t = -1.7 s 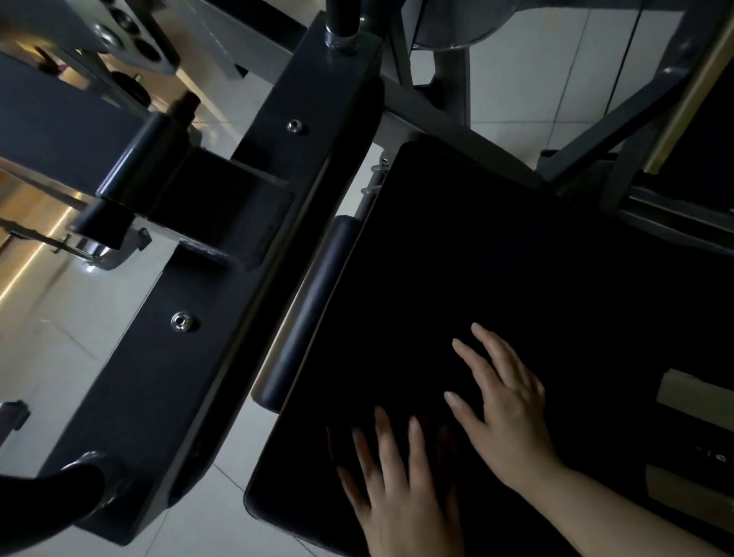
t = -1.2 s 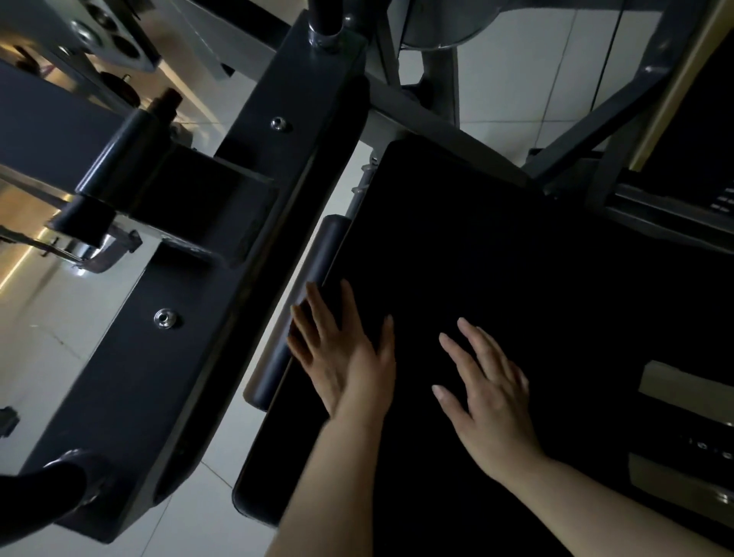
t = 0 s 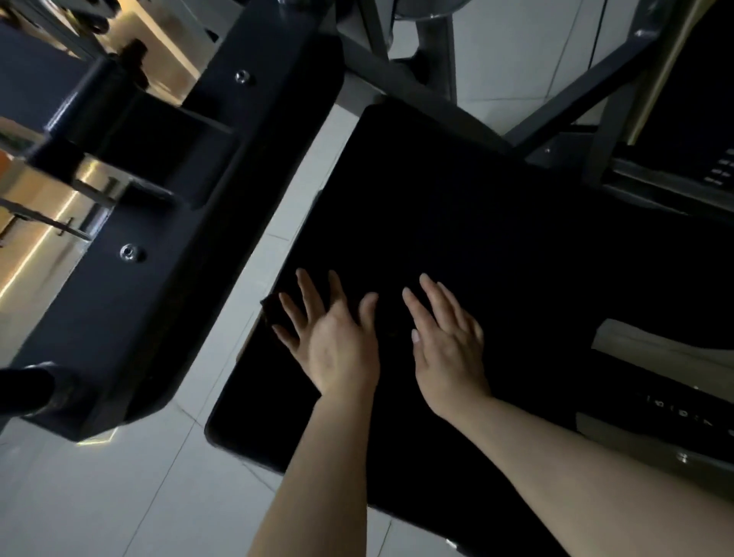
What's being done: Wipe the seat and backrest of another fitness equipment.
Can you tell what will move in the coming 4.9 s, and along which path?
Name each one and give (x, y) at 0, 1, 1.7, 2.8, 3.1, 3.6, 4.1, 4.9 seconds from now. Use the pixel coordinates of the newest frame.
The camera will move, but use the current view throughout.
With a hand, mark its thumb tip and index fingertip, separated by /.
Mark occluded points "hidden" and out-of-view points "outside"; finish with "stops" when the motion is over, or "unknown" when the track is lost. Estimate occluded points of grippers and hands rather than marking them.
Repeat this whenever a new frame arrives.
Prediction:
dark brown rag: (319, 312) (285, 400) (237, 374) (367, 466) (235, 408) (352, 462) (390, 470) (406, 499)
left hand: (370, 295)/(332, 272) (334, 385)/(302, 373) (255, 356)/(218, 352) (425, 454)/(377, 427) (271, 385)/(238, 384) (385, 483)/(350, 415) (330, 368)/(315, 315) (320, 359)/(314, 316)
right hand: (414, 331)/(405, 287) (418, 334)/(412, 294) (413, 331)/(413, 292) (417, 331)/(413, 290) (415, 332)/(409, 287) (446, 454)/(422, 416) (385, 493)/(371, 460) (422, 524)/(395, 481)

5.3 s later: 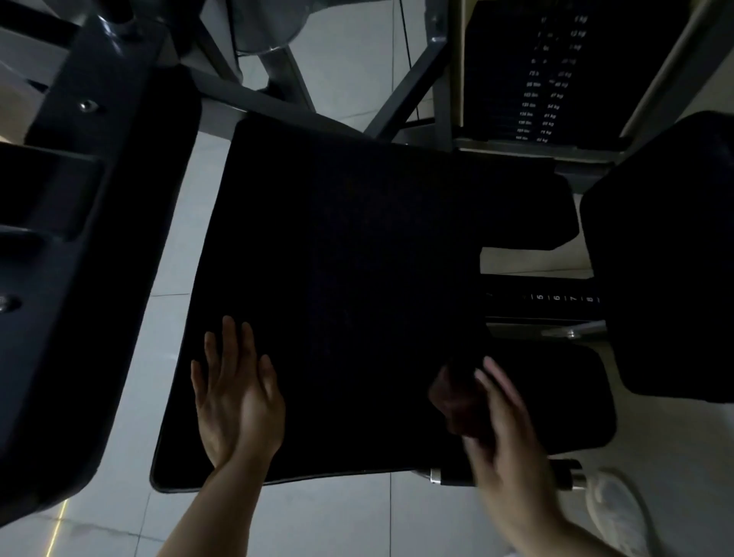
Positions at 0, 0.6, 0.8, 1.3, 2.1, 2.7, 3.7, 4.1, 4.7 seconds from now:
dark brown rag: (461, 400) (356, 301) (335, 335) (338, 416) (427, 385) (464, 376) (559, 343) (472, 321) (452, 262)
left hand: (261, 357)/(239, 327) (259, 358)/(240, 330) (253, 360)/(239, 328) (262, 359)/(239, 327) (364, 312)/(325, 280) (374, 324)/(361, 286) (377, 324)/(363, 286) (376, 326)/(361, 290) (378, 325)/(361, 292)
right hand: (458, 427)/(469, 363) (339, 335)/(333, 306) (344, 360)/(323, 330) (307, 469)/(300, 421) (400, 428)/(392, 392) (445, 409)/(453, 371) (560, 354)/(560, 339) (465, 339)/(482, 307) (450, 268)/(464, 240)

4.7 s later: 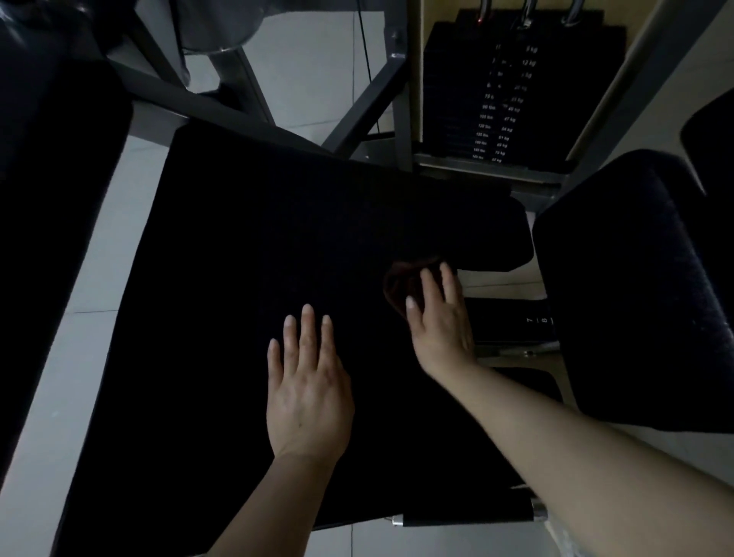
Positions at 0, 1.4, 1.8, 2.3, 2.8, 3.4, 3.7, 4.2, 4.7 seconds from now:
dark brown rag: (413, 287) (515, 362) (433, 374) (428, 248) (410, 302) (397, 299) (394, 222) (447, 192) (462, 209)
left hand: (335, 360)/(317, 322) (336, 358)/(318, 318) (336, 357)/(318, 314) (337, 357)/(319, 318) (340, 354)/(319, 313) (337, 343)/(321, 316) (321, 295)/(316, 280) (331, 304)/(331, 287) (323, 287)/(330, 280)
right hand: (410, 295)/(424, 264) (514, 378)/(516, 382) (442, 345)/(442, 319) (415, 257)/(450, 244) (387, 322)/(429, 290) (374, 328)/(401, 288) (377, 233)/(400, 211) (434, 203)/(440, 187) (456, 229)/(457, 206)

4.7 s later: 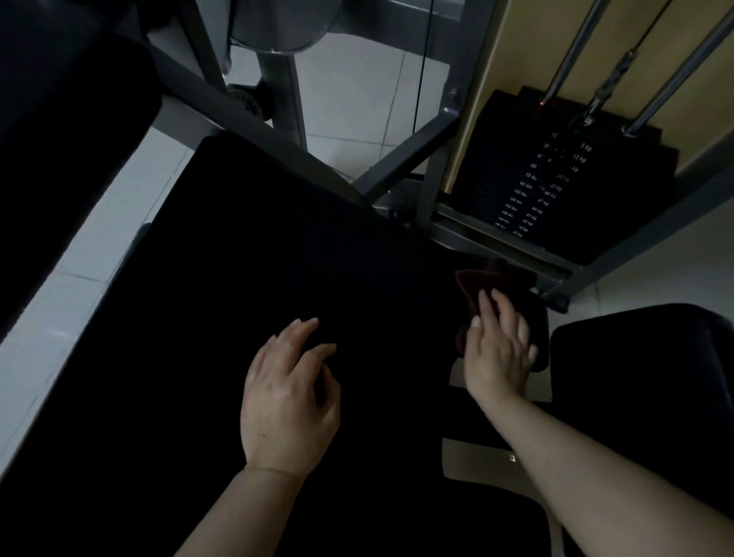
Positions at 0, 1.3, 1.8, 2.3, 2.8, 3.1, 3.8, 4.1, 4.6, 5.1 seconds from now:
dark brown rag: (487, 299) (538, 305) (537, 319) (533, 327) (424, 242) (455, 250) (445, 245) (401, 222) (315, 176) (194, 146)
left hand: (325, 366)/(333, 353) (377, 333)/(390, 318) (375, 329)/(387, 325) (375, 341)/(388, 327) (368, 325)/(385, 303) (277, 264)/(257, 231) (282, 264)/(262, 236) (279, 264)/(267, 239) (237, 253)/(242, 229) (283, 179)/(280, 145)
right hand: (477, 319)/(482, 293) (533, 310)/(543, 303) (528, 318)/(545, 308) (538, 286)/(537, 291) (427, 241)/(425, 231) (461, 240)/(458, 258) (443, 237)/(448, 258) (303, 159)/(314, 182) (306, 174)/(309, 189) (314, 99)/(273, 117)

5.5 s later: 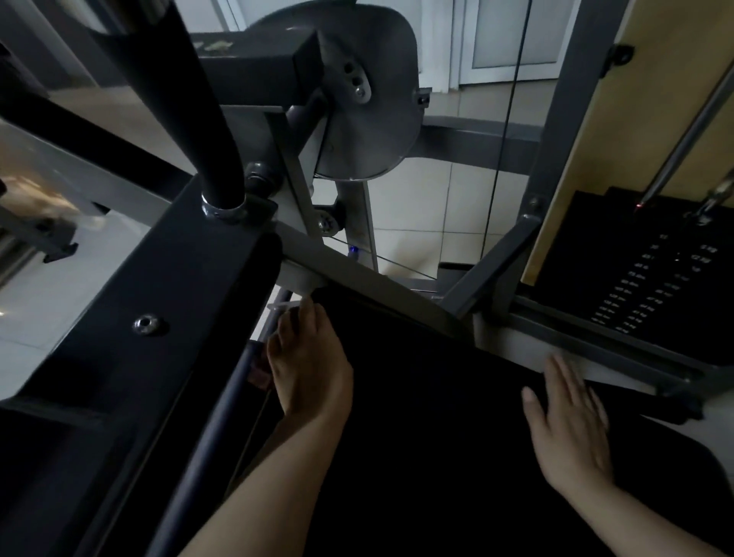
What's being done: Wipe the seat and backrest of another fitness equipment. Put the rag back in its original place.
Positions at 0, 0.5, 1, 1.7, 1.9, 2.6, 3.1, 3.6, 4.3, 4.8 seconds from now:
dark brown rag: (275, 350) (308, 323) (332, 308) (273, 396) (254, 441) hidden hidden hidden hidden hidden
left hand: (328, 352)/(316, 318) (385, 315)/(331, 284) (377, 334)/(359, 297) (325, 437)/(281, 390) (311, 474)/(268, 417) unknown
right hand: (530, 388)/(544, 360) (540, 392)/(535, 359) (545, 395)/(535, 361) (553, 388)/(552, 361) (595, 412)/(589, 376) unknown

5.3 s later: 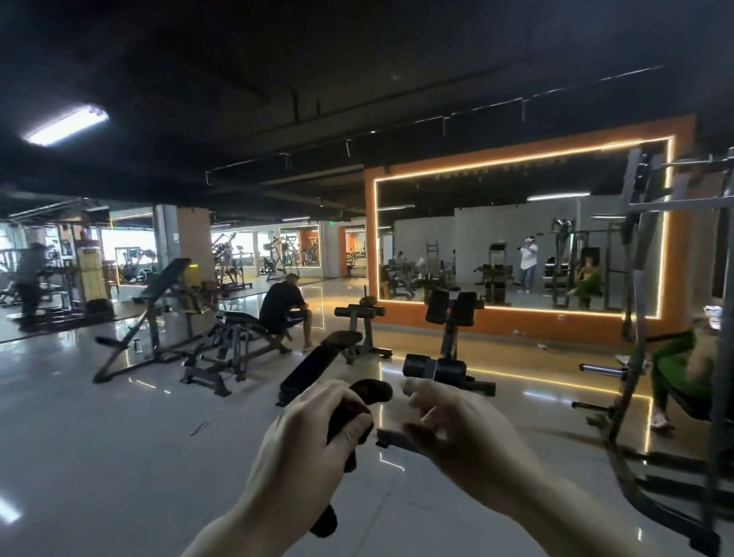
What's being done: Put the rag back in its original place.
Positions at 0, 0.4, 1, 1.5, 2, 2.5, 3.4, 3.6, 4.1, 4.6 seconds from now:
dark brown rag: (346, 425) (270, 455) (232, 467) (232, 489) (321, 522) (269, 507) (255, 488) (230, 492) (200, 535) (170, 505)
left hand: (367, 417)/(367, 429) (263, 391)/(276, 402) (185, 446)/(217, 438) (238, 469)/(241, 406) (279, 436)/(308, 453) (242, 467)/(250, 462) (132, 479)/(151, 475) (115, 467)/(118, 469) (226, 401)/(230, 440) (161, 440)/(177, 421)
right hand: (401, 422)/(390, 370) (307, 416)/(294, 408) (282, 370)/(266, 382) (272, 369)/(256, 377) (349, 401)/(330, 425) (324, 429)/(318, 440) (353, 413)/(350, 412) (346, 415)/(344, 414) (220, 389)/(193, 441) (211, 476)/(216, 514)

